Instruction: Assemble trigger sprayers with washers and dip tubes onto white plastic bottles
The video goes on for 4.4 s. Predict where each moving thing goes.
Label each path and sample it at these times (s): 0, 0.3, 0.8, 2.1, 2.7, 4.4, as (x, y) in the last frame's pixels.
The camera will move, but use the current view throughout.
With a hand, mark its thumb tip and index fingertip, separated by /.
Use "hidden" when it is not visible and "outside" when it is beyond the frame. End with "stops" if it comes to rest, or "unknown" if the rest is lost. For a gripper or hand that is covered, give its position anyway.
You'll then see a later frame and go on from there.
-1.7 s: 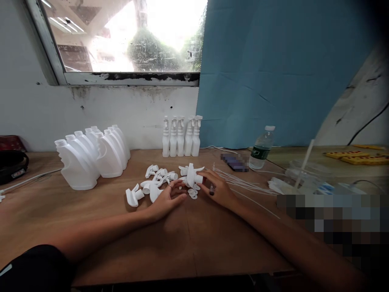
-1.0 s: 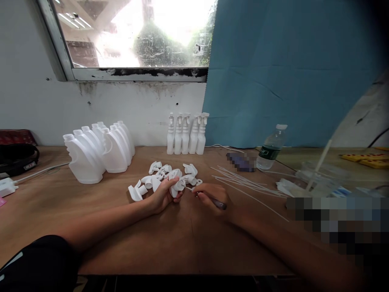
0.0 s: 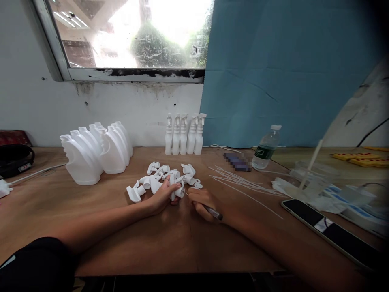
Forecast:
metal tweezers: (207, 208) (203, 214) (208, 209) (219, 185) (217, 182) (243, 215)
white plastic bottle: (168, 141) (168, 141) (168, 141) (168, 141) (168, 141) (207, 248)
white trigger sprayer head: (169, 118) (169, 118) (169, 118) (169, 118) (169, 118) (213, 179)
left hand: (182, 185)/(177, 183) (179, 183)/(175, 183) (180, 187)/(177, 186) (185, 188)/(182, 181) (186, 192)/(182, 180) unknown
right hand: (193, 203)/(196, 210) (191, 202)/(194, 208) (193, 203)/(197, 211) (206, 179)/(198, 179) (207, 174)/(204, 183) (218, 197)/(205, 186)

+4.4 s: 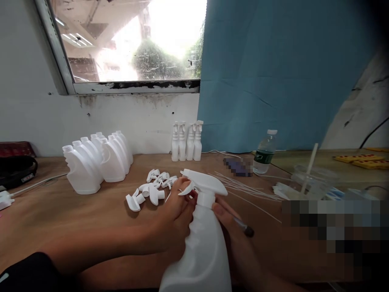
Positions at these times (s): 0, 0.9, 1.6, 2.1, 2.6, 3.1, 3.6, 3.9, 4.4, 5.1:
metal tweezers: (238, 221) hidden hidden (254, 144) (229, 155) (225, 165) (202, 194) (200, 205) stops
white plastic bottle: (201, 255) (163, 209) (154, 228) (109, 158) (113, 166) (110, 167) stops
white trigger sprayer head: (204, 185) (203, 156) (211, 152) (237, 135) (218, 153) (217, 157) (185, 179) (180, 192) (171, 195) (171, 197)
thin plastic dip tube: hidden hidden (199, 169) (245, 169) (233, 174) hidden hidden hidden hidden hidden
right hand: (213, 203)/(201, 192) (200, 162)/(194, 162) (211, 155)/(203, 154) (238, 140)/(234, 143) (219, 154)/(219, 160) (218, 161)/(217, 161) (192, 188)/(189, 180) (187, 201)/(183, 191) (191, 203)/(183, 198) (194, 201)/(188, 205)

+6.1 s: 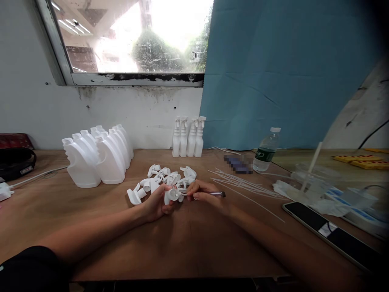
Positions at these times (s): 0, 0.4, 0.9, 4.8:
metal tweezers: (207, 194) (205, 194) (206, 200) (211, 184)
white trigger sprayer head: (173, 195) (173, 198) (177, 189) (171, 212)
right hand: (194, 195)/(190, 197) (190, 197)/(186, 199) (194, 194)/(184, 192) (199, 179)/(197, 185)

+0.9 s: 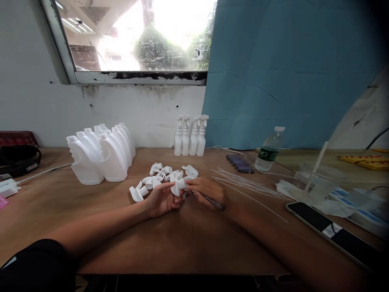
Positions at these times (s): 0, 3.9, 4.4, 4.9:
metal tweezers: (208, 199) (213, 183) (214, 183) (220, 181)
white trigger sprayer head: (179, 187) (173, 209) stops
right hand: (196, 192)/(186, 190) (201, 177)/(199, 184) stops

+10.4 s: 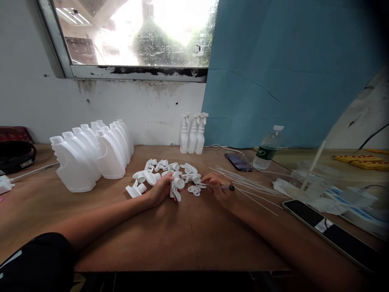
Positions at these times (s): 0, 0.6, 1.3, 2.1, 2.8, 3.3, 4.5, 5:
metal tweezers: (219, 187) (208, 194) (209, 189) (201, 207) (205, 194) (211, 189) (202, 202) (202, 206)
left hand: (176, 178)/(176, 180) (181, 179)/(178, 179) (182, 181)/(179, 182) (179, 175)/(177, 184) (179, 177)/(176, 179) (181, 181)/(177, 182) (178, 176)/(178, 184) (177, 174)/(179, 187)
right hand: (209, 180)/(200, 183) (197, 185)/(191, 190) (196, 184)/(194, 193) (192, 199)/(186, 204) (193, 185)/(189, 192) (196, 185)/(194, 193) (191, 196)/(182, 198) (189, 198)/(182, 200)

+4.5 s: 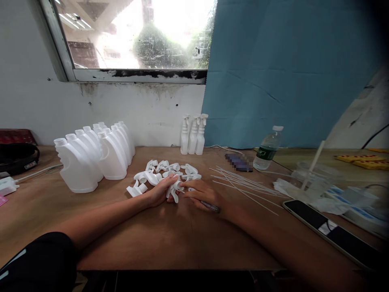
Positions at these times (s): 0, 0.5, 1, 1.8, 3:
metal tweezers: (202, 202) (202, 206) (209, 196) (214, 185) (220, 172)
white trigger sprayer head: (175, 189) (174, 188) (178, 184) (182, 193) (181, 195)
white bottle with trigger sprayer: (185, 137) (185, 137) (185, 137) (185, 137) (178, 131)
left hand: (178, 176)/(179, 184) (177, 175)/(180, 187) (181, 180)/(179, 179) (184, 192)/(184, 182) (171, 145)/(174, 139)
right hand: (192, 196)/(182, 198) (190, 199)/(183, 200) (197, 185)/(189, 186) (203, 178)/(200, 184) (210, 164)/(204, 167)

